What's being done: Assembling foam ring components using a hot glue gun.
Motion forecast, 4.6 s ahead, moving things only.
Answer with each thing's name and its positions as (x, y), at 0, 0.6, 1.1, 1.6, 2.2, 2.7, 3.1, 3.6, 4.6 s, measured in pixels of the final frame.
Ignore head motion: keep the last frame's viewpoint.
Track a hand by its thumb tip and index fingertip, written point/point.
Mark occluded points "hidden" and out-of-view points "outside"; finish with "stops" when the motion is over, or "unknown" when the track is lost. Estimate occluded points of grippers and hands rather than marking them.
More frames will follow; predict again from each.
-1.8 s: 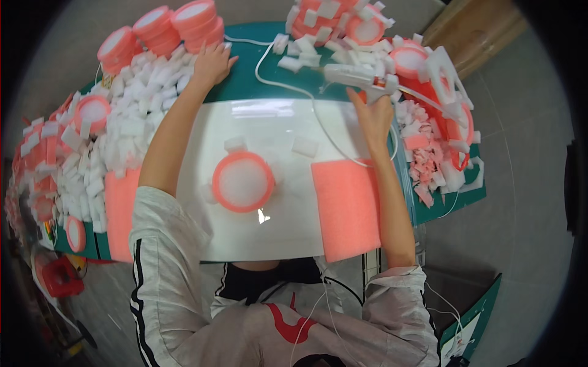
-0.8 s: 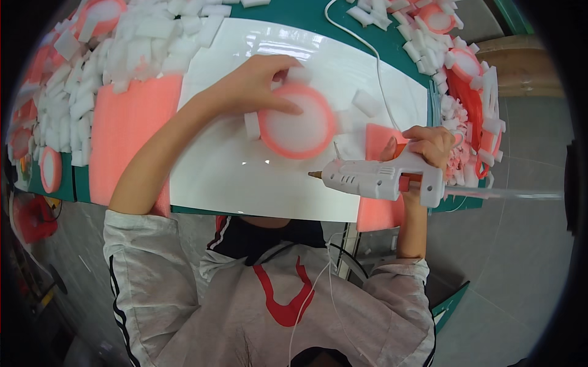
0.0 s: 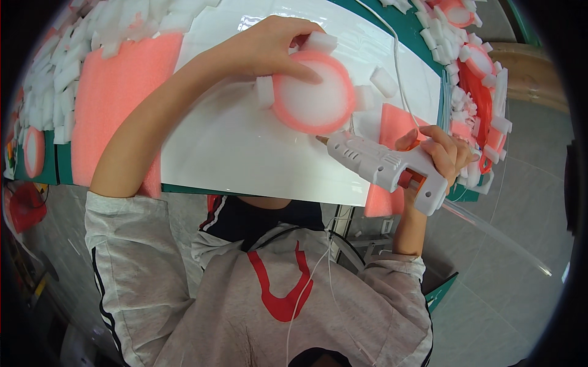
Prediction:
white hot glue gun: (388, 166) (388, 167) (387, 167) (388, 168) (416, 143) (460, 55) (447, 54) stops
small white foam block: (384, 83) (384, 83) (384, 83) (384, 83) (384, 83) (384, 83) (384, 83) (389, 82) (316, 147)
right hand: (411, 127)/(426, 142) (407, 131)/(425, 145) (407, 131)/(425, 145) (401, 131)/(426, 145) (426, 127)/(443, 135) (453, 68)/(459, 70) (441, 77)/(455, 77) (387, 91)/(384, 72) (319, 157)/(321, 152)

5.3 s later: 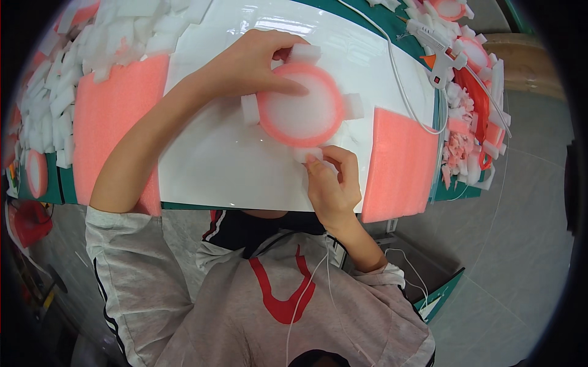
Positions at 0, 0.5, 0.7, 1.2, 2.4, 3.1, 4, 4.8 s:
small white foam block: (308, 155) (307, 155) (305, 156) (305, 158) (302, 170) (303, 171) stops
right hand: (308, 163)/(311, 156) (304, 166)/(308, 157) (302, 169)/(307, 158) (308, 158)/(314, 148) (308, 175)/(313, 148) (302, 171)/(316, 156) (306, 169)/(316, 158) (312, 173)/(317, 167)

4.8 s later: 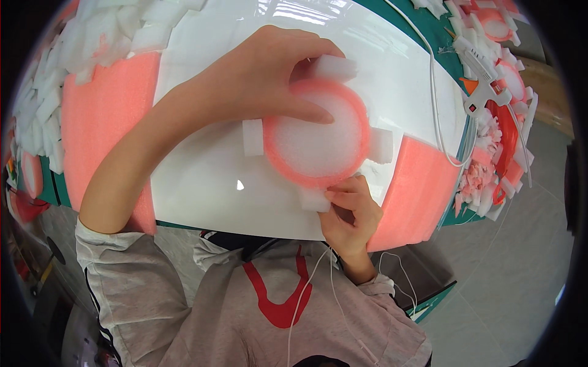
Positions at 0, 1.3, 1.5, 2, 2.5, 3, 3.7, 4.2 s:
right hand: (323, 196)/(330, 196) (325, 195)/(330, 201) (312, 196)/(334, 191) (318, 193)/(338, 178) (308, 216)/(353, 184) (303, 198)/(325, 166) (309, 193)/(322, 159) (314, 201)/(315, 162)

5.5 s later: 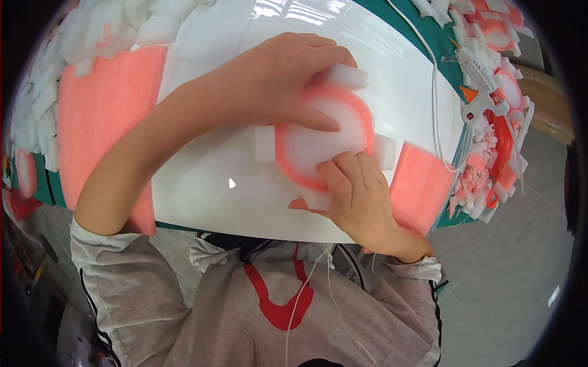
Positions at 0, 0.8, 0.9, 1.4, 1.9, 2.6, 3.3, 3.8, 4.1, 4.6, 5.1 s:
left hand: (322, 116)/(345, 69) (321, 118)/(343, 69) (320, 118)/(342, 70) (319, 115)/(343, 70) (319, 117)/(344, 70) (316, 115)/(343, 70) (313, 118)/(341, 74) (314, 115)/(342, 73) (312, 117)/(339, 73) (309, 116)/(336, 74) (307, 115)/(336, 74)
right hand: (307, 197)/(318, 169) (318, 205)/(322, 171) (321, 212)/(325, 174) (321, 205)/(341, 181) (317, 209)/(333, 182) (318, 211)/(332, 184) (337, 227)/(351, 185) (459, 200)/(477, 185) (416, 175)/(423, 164) (499, 186)/(524, 154) (486, 169)/(505, 158)

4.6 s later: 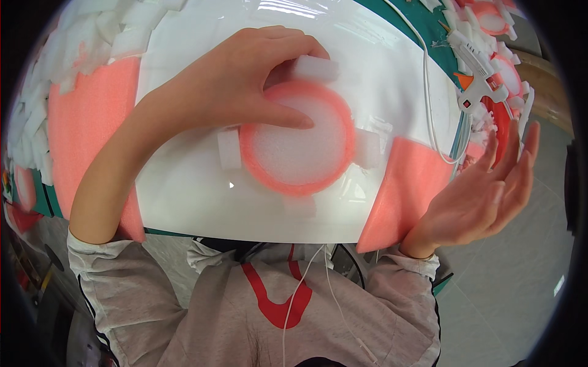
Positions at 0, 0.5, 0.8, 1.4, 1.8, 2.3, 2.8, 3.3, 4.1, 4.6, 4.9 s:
right hand: (500, 179)/(527, 143) (485, 160)/(505, 147) (395, 171)/(401, 151) (373, 168)/(379, 163) (395, 184)/(400, 177) (393, 162)/(406, 149) (478, 147)/(470, 136) (531, 226)/(531, 216) (430, 271)/(428, 272) (374, 260)/(370, 262) (432, 219)/(444, 204)

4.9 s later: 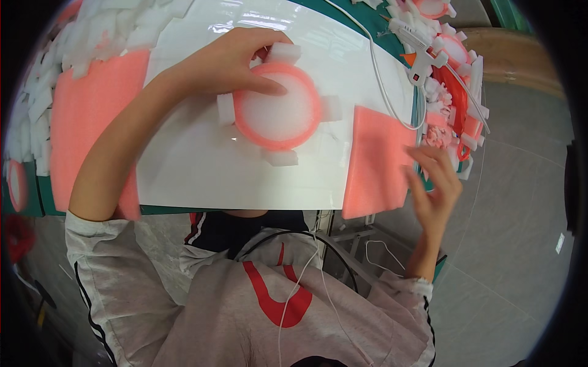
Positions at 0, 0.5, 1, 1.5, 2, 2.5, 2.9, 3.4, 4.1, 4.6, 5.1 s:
small white foam block: (281, 158) (282, 159) (282, 160) (274, 152) (265, 143) stops
left hand: (272, 90)/(283, 52) (274, 92)/(286, 54) (271, 92)/(286, 55) (259, 45)/(278, 11) (248, 301)/(247, 258) (290, 222)/(288, 224) (313, 243)/(310, 234) (326, 211)/(316, 209) (321, 185)/(315, 184) (318, 169)/(315, 168) (318, 164)/(319, 162)
right hand: (404, 168)/(410, 150) (376, 119)/(377, 110) (519, 162)/(518, 155) (434, 207)/(432, 202) (397, 205)/(392, 202) (382, 194)/(377, 198) (346, 215)/(342, 215) (313, 195)/(313, 190) (310, 201)/(315, 189) (312, 218)/(316, 201) (336, 197)/(323, 194)

